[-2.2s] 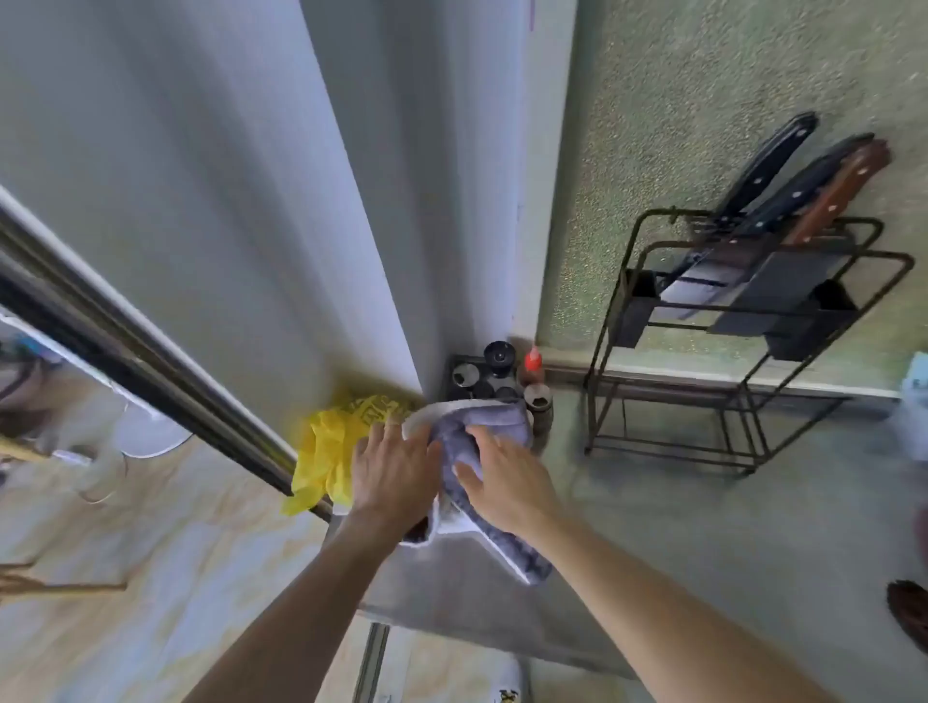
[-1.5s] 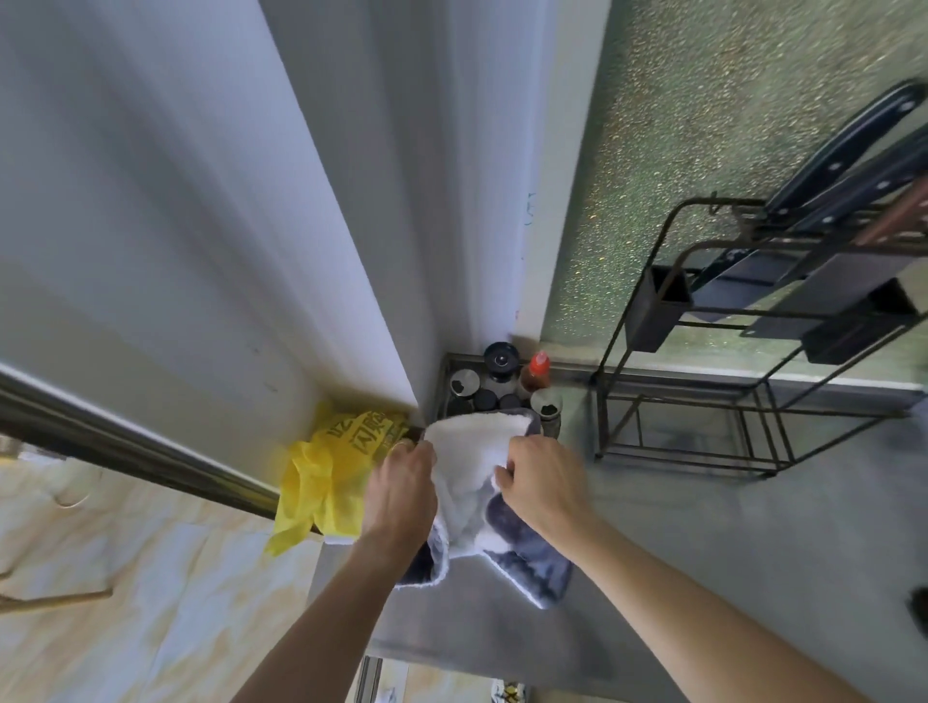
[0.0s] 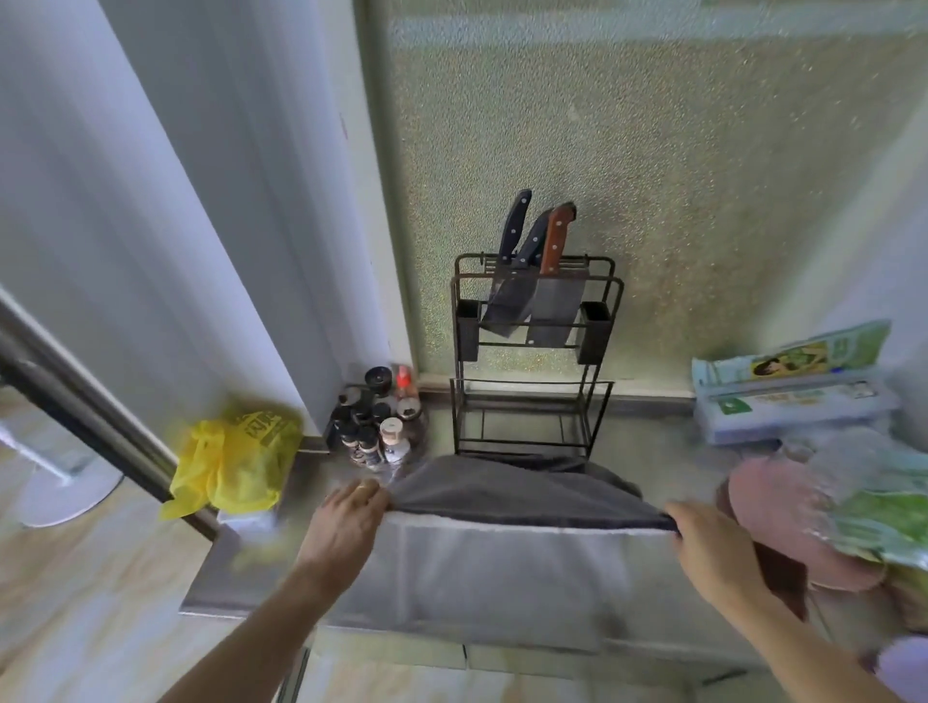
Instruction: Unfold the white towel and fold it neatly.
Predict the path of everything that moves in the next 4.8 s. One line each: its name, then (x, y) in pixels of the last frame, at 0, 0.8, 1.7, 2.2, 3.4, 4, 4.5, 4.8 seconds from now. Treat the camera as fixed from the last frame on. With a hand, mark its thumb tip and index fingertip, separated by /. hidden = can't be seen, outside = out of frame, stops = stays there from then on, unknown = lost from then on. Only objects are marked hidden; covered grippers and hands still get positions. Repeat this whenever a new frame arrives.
white towel with grey underside: (525, 500) (512, 538) (522, 515) (526, 515) (523, 526) (466, 500) (445, 510) (450, 512)
left hand: (369, 520)/(379, 516) (391, 522)/(385, 523) (408, 479)/(394, 491) (517, 516)/(527, 479) (467, 560)/(462, 533) (405, 484)/(419, 493) (396, 508)/(395, 502) (439, 514)/(446, 479)
right hand: (686, 557)/(673, 537) (656, 535)/(657, 533) (622, 484)/(627, 486) (538, 519)/(543, 486) (640, 556)/(674, 549) (427, 507)/(443, 503) (465, 503)/(474, 481) (449, 522)/(463, 483)

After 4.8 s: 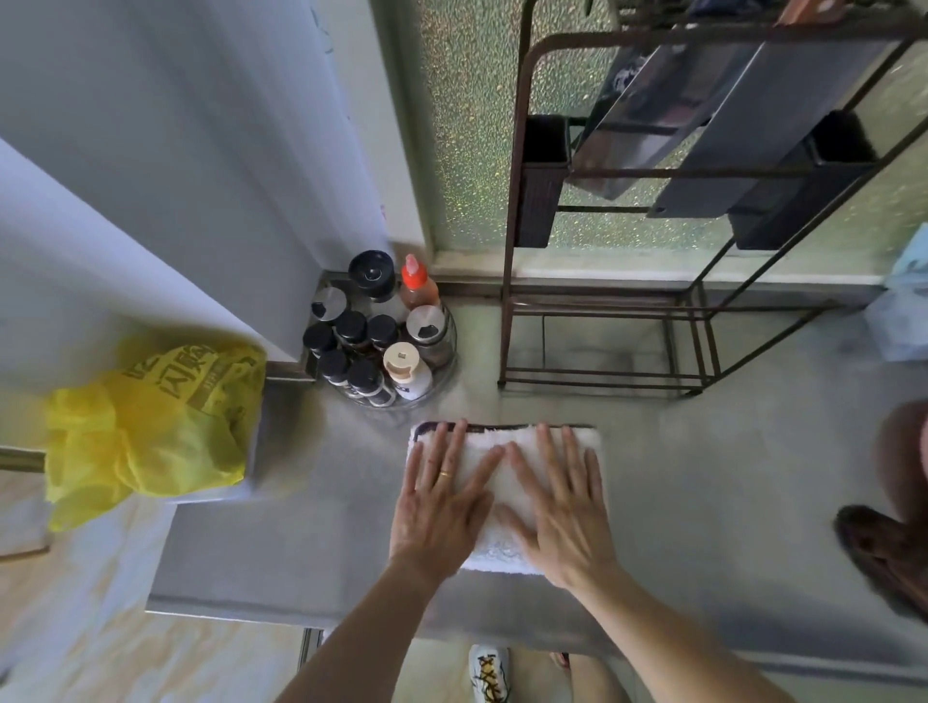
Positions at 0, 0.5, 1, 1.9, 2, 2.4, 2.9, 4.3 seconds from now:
white towel with grey underside: (503, 493) (513, 496) (556, 510) (508, 503) (504, 508) (503, 498) (506, 501) (801, 497)
left hand: (486, 493)/(495, 443) (492, 501)/(488, 447) (513, 532)/(496, 477) (483, 478)/(486, 437) (486, 479)/(483, 434) (484, 470)/(481, 425) (492, 471)/(481, 424) (772, 563)/(783, 467)
right hand: (502, 506)/(519, 445) (529, 497)/(558, 441) (631, 514)/(656, 488) (499, 540)/(491, 528) (500, 532)/(518, 487) (472, 530)/(503, 466) (491, 531)/(525, 469) (826, 577)/(799, 477)

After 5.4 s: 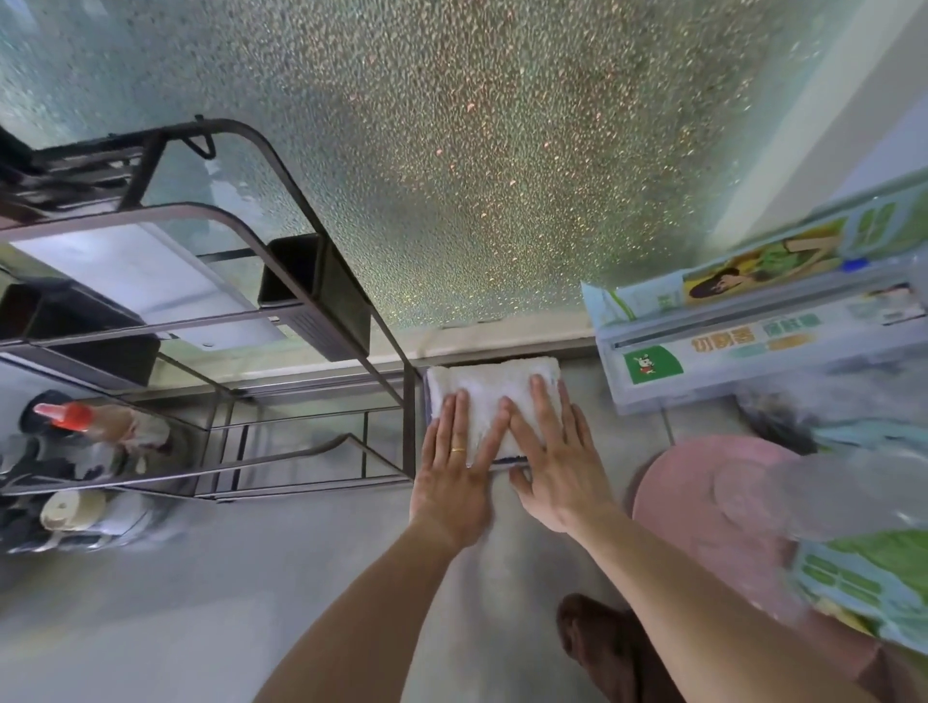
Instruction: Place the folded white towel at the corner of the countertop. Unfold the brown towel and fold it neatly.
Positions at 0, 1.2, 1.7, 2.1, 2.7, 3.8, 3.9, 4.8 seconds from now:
brown towel: (612, 649) (505, 686) outside outside outside (86, 687) (129, 670) (289, 683)
left hand: (487, 472)/(497, 408) outside outside outside outside outside outside (139, 669)/(143, 668)
right hand: (517, 470)/(513, 402) outside/(508, 687) outside outside outside outside outside (356, 637)/(362, 631)

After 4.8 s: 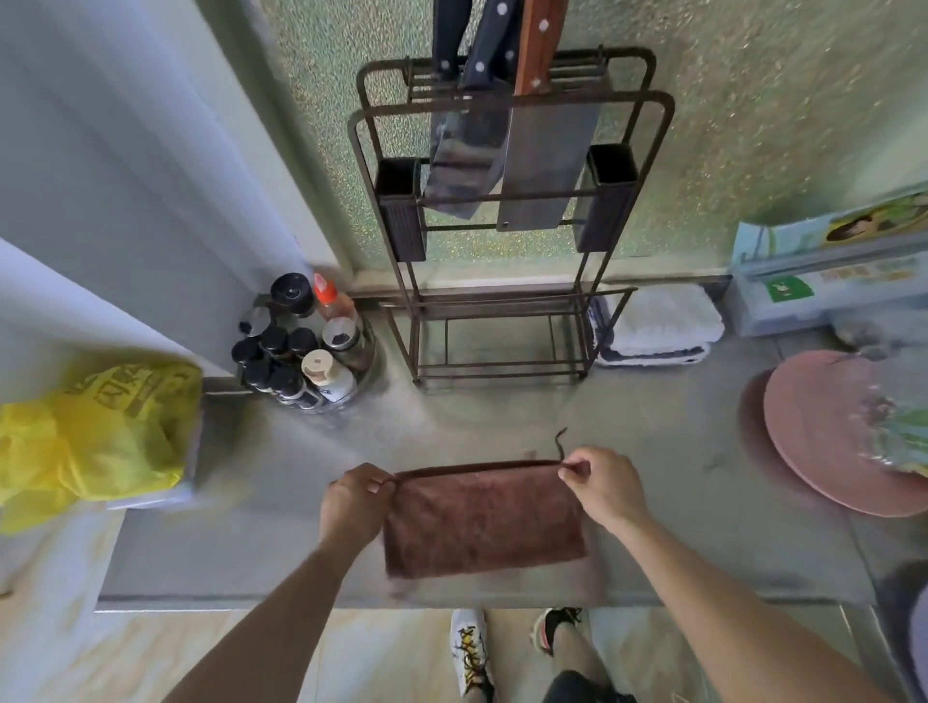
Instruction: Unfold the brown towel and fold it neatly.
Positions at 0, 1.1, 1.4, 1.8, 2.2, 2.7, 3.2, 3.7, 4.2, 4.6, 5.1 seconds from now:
brown towel: (484, 519) (480, 511) (482, 490) (487, 481) (486, 482) (476, 484) (424, 491) (421, 490) (425, 492) (427, 488) (544, 473)
left hand: (388, 488)/(394, 486) (403, 573)/(408, 567) (395, 490)/(398, 481) (415, 466)/(416, 443) (477, 500)/(481, 459) (431, 521)/(429, 479) (366, 491)/(379, 491) (412, 499)/(410, 459) (389, 485)/(387, 477) (387, 473)/(374, 473) (510, 456)/(504, 468)
right hand: (561, 473)/(563, 470) (569, 557)/(566, 548) (560, 480)/(562, 474) (558, 457)/(567, 443) (519, 495)/(525, 450) (542, 485)/(553, 484) (379, 524)/(391, 504) (428, 498)/(440, 453) (453, 493)/(465, 462) (449, 487)/(472, 473) (565, 474)/(569, 463)

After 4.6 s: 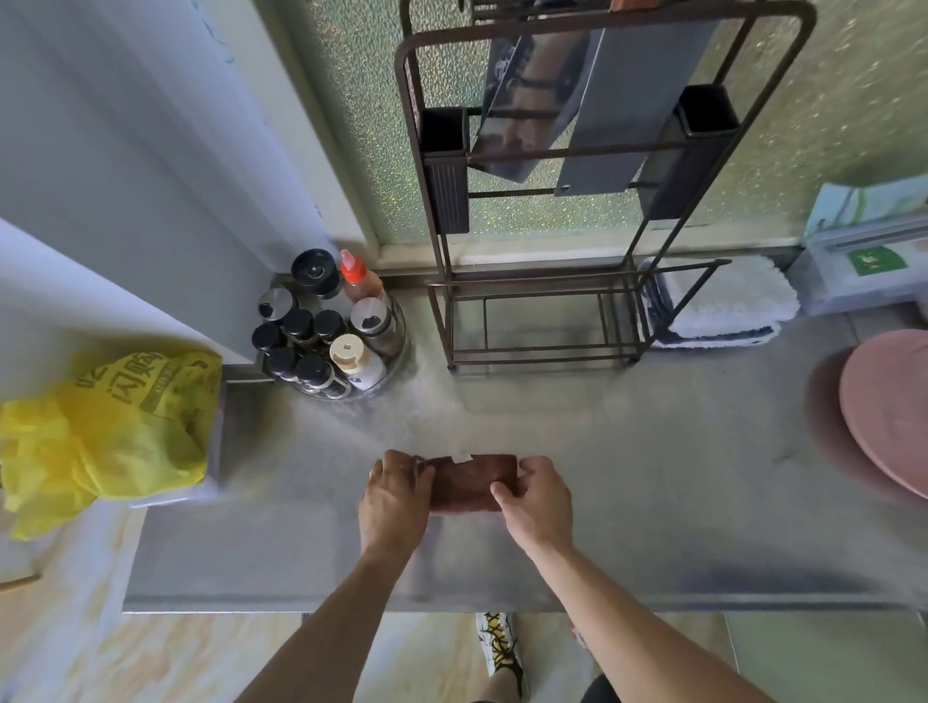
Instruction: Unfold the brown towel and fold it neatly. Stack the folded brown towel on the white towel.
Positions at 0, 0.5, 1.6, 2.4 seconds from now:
brown towel: (470, 484) (603, 470) (730, 278) (754, 275)
left hand: (426, 468)/(412, 469) (565, 451)/(555, 464) (719, 297)/(715, 255) (745, 300)/(748, 251)
right hand: (495, 484)/(517, 468) (627, 471)/(631, 459) (745, 288)/(736, 258) (768, 296)/(773, 257)

